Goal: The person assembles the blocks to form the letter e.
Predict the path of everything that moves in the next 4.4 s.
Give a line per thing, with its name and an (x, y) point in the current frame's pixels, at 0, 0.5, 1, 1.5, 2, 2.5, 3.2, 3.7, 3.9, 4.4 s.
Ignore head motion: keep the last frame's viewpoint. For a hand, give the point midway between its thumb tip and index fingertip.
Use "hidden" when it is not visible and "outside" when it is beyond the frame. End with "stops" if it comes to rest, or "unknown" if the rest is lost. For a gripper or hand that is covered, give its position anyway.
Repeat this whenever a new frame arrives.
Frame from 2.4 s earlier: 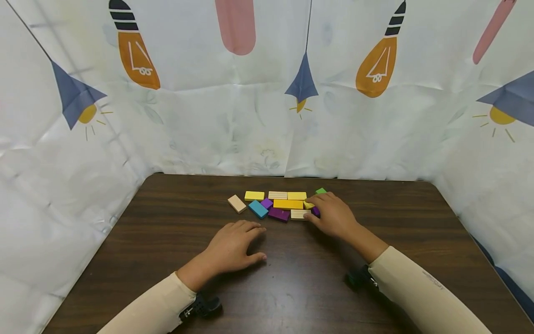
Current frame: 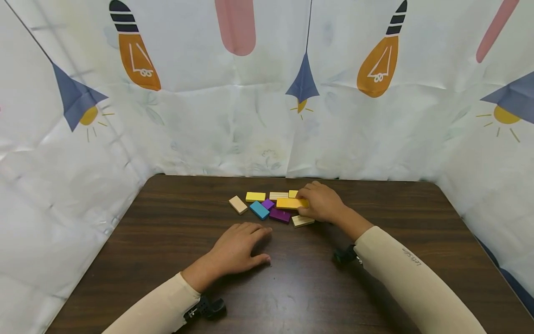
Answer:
long orange-yellow block: (292, 203) (295, 217) (294, 233) (288, 243) (285, 248) stops
natural wood grained block: (303, 221) (303, 221) (303, 221) (303, 221) (303, 221) (303, 221) (301, 220) (302, 219) (305, 221) (314, 233)
right hand: (290, 206) (296, 221) (294, 238) (288, 247) (284, 252) (283, 253) (292, 223) (295, 222) (298, 223) (306, 237)

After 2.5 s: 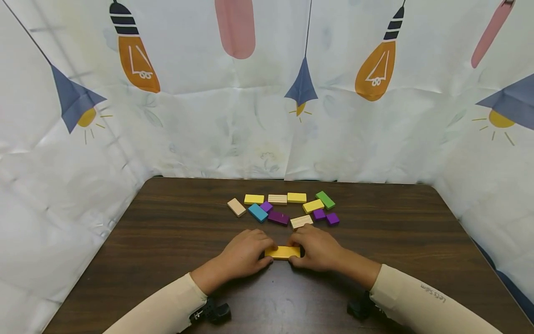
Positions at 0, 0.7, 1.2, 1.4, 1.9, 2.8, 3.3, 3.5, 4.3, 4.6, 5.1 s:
natural wood grained block: (301, 222) (300, 222) (301, 221) (304, 223) (313, 235) (308, 247) stops
right hand: (282, 256) (291, 225) (293, 224) (296, 225) (305, 239) (298, 252) (297, 251) (297, 248) (283, 218) (277, 219) (278, 224)

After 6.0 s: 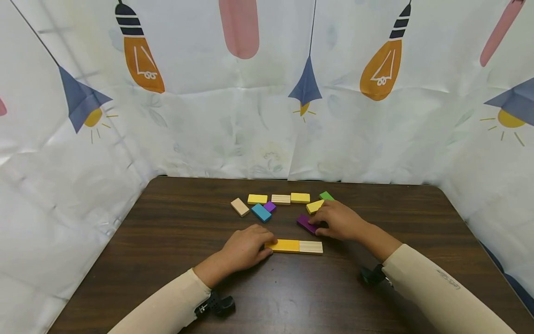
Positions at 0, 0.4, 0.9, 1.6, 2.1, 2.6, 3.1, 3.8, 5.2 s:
dark purple rectangular block: (308, 225) (310, 227) (312, 229) (315, 231) stops
green block: (327, 197) (327, 197) (327, 197) (327, 197) (327, 197) (327, 197) (328, 199) (331, 197) (296, 213)
right hand: (306, 231) (305, 228) (305, 231) (309, 235) (311, 226) (318, 208) (322, 202) (328, 202) (293, 216)

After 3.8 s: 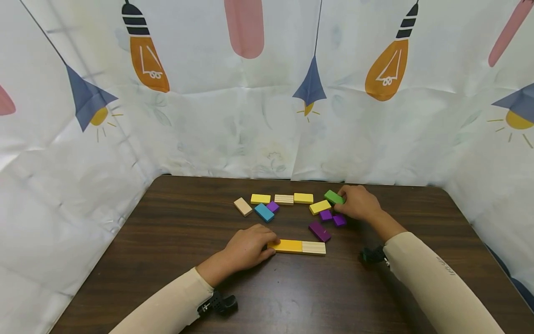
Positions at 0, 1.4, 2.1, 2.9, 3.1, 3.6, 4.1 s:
green block: (335, 198) (300, 213) (297, 218) stops
right hand: (331, 202) (296, 216) (293, 219) (294, 220) (297, 216) (310, 207) (318, 206)

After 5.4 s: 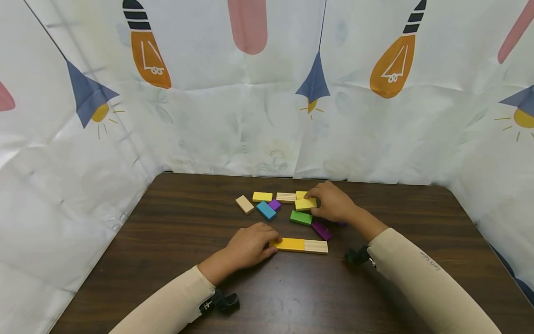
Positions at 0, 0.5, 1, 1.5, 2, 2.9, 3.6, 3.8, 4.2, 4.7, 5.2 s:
yellow block: (306, 204) (288, 213) (279, 217) stops
right hand: (301, 206) (283, 214) (274, 218) (272, 220) (271, 218) (271, 216) (271, 217) (271, 217) (271, 215) (286, 207) (295, 235)

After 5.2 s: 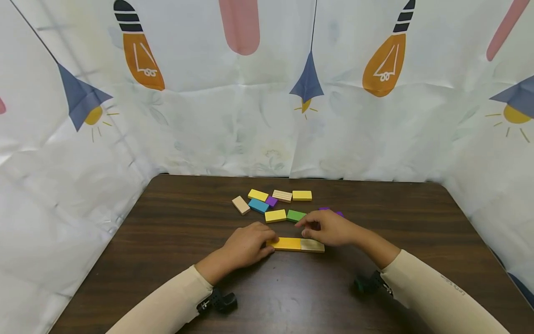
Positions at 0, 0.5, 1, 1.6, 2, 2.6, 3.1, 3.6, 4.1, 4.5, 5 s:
pale beige wooden block: (241, 205) (241, 205) (241, 205) (242, 207) (243, 208) (239, 209) (241, 214) (249, 219) (254, 221) stops
left hand: (268, 248) (267, 248) (268, 248) (246, 216) (236, 207) (229, 210) (233, 216) (243, 220) (247, 222) (250, 224) (251, 225)
right hand: (292, 234) (293, 248) (291, 252) (292, 251) (293, 250) (294, 249) (293, 250) stops

